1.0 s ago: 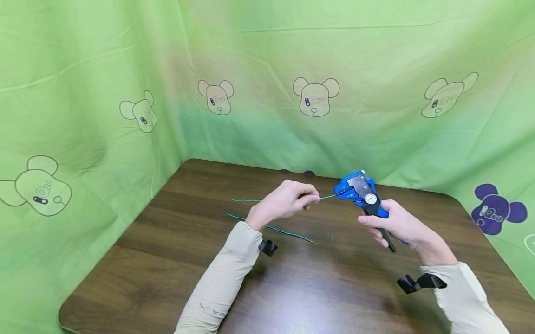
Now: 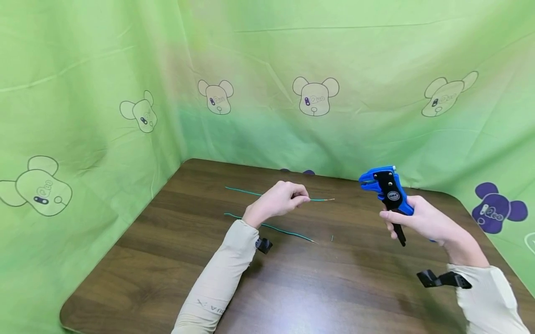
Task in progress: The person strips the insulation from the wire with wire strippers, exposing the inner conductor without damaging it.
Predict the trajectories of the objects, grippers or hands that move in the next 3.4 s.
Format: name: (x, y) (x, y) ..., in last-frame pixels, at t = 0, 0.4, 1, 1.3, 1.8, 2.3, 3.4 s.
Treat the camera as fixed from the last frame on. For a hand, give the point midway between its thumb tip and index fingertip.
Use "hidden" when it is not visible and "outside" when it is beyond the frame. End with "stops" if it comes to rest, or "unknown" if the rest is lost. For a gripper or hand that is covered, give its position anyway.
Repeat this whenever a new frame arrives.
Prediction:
blue and black wire stripper: (392, 196) (384, 198) (375, 207) (374, 208) (372, 208) (372, 211) (371, 222)
thin green insulated wire: (279, 197) (280, 198) (275, 202) (274, 204) (274, 209) (276, 212) (276, 218)
left hand: (321, 202) (322, 205) (316, 207) (314, 209) (311, 212) (312, 217) (314, 224)
right hand: (399, 216) (393, 216) (388, 218) (386, 216) (388, 216) (389, 217) (389, 229)

